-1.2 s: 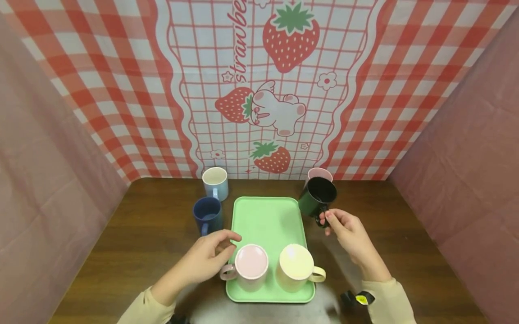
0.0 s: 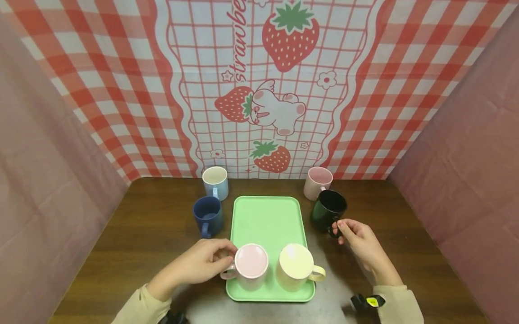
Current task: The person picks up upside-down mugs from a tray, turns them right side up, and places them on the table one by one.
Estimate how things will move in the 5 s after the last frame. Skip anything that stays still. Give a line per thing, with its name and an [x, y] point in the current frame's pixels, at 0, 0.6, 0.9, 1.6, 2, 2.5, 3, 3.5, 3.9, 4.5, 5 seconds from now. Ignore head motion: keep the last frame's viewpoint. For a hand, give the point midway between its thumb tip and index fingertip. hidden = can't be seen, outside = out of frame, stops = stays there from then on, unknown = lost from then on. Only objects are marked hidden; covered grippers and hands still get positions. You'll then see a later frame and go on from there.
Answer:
left hand: [242, 257] [242, 258] [241, 258] [240, 259] [240, 266] [238, 268] [238, 263] stops

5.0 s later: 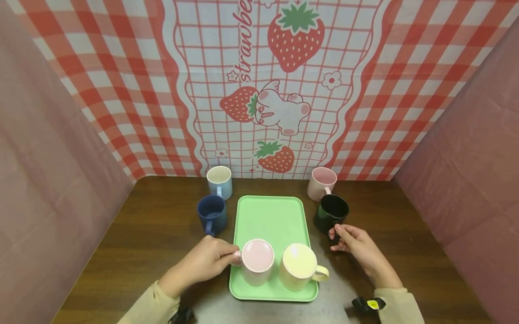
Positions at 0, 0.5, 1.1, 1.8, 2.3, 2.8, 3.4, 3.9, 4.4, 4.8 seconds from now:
pink mug: [258, 262] [258, 262] [257, 247] [257, 240] [252, 228] [253, 229] [257, 230] [262, 230] [267, 220] [275, 211]
left hand: [243, 258] [244, 256] [244, 245] [247, 248] [244, 244] [245, 245] [248, 246] [253, 246] [258, 237] [268, 228]
right hand: [336, 229] [336, 229] [336, 228] [336, 229] [336, 229] [336, 229] [341, 222] [323, 211] [306, 208] [305, 208]

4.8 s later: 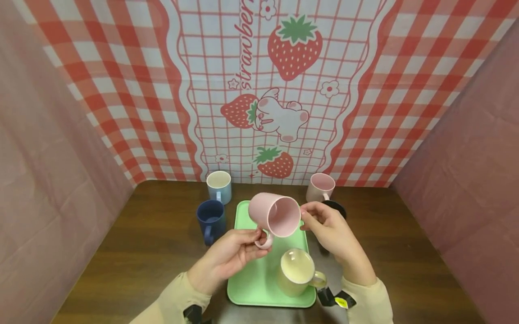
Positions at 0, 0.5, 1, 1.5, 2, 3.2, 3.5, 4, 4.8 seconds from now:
pink mug: [274, 215] [274, 207] [269, 205] [265, 205] [264, 206] [264, 205] [264, 204] [281, 194] [287, 178]
left hand: [266, 232] [271, 227] [271, 228] [272, 230] [272, 233] [275, 232] [274, 232] [272, 233] [256, 241]
right hand: [303, 212] [295, 222] [280, 229] [272, 229] [269, 230] [269, 228] [271, 226] [290, 215] [294, 190]

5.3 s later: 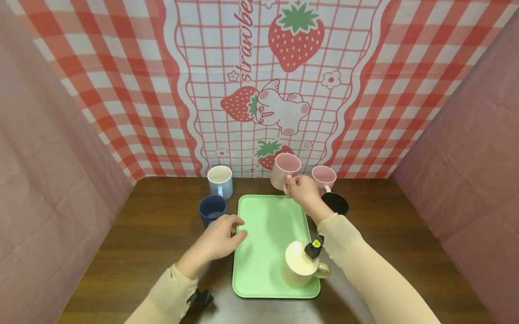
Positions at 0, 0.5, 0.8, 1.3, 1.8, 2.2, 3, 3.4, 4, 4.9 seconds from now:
pale yellow mug: [299, 265] [299, 265] [299, 265] [299, 265] [299, 265] [299, 265] [299, 265] [299, 265] [299, 265] [291, 258]
left hand: [251, 228] [250, 237] [250, 239] [252, 240] [249, 244] [246, 247] stops
right hand: [292, 183] [292, 185] [295, 185] [298, 186] [295, 188] [296, 190] [309, 219] [325, 244] [324, 265] [314, 264]

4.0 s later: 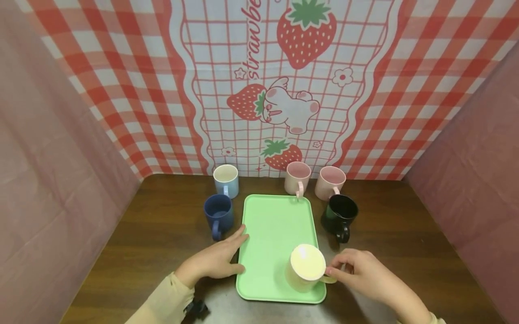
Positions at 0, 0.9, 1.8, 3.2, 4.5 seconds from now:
pale yellow mug: [306, 267] [297, 263] [281, 216] [280, 191] [278, 196]
right hand: [331, 271] [320, 269] [305, 231] [293, 215] [283, 224]

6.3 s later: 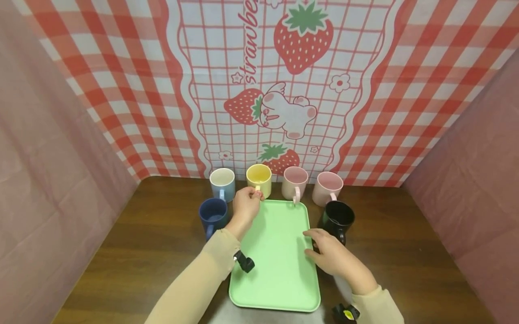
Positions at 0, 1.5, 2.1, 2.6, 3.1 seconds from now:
left hand: [266, 193] [270, 188] [264, 207] [257, 238] [248, 238]
right hand: [307, 241] [313, 247] [313, 249] [316, 256] [322, 246]

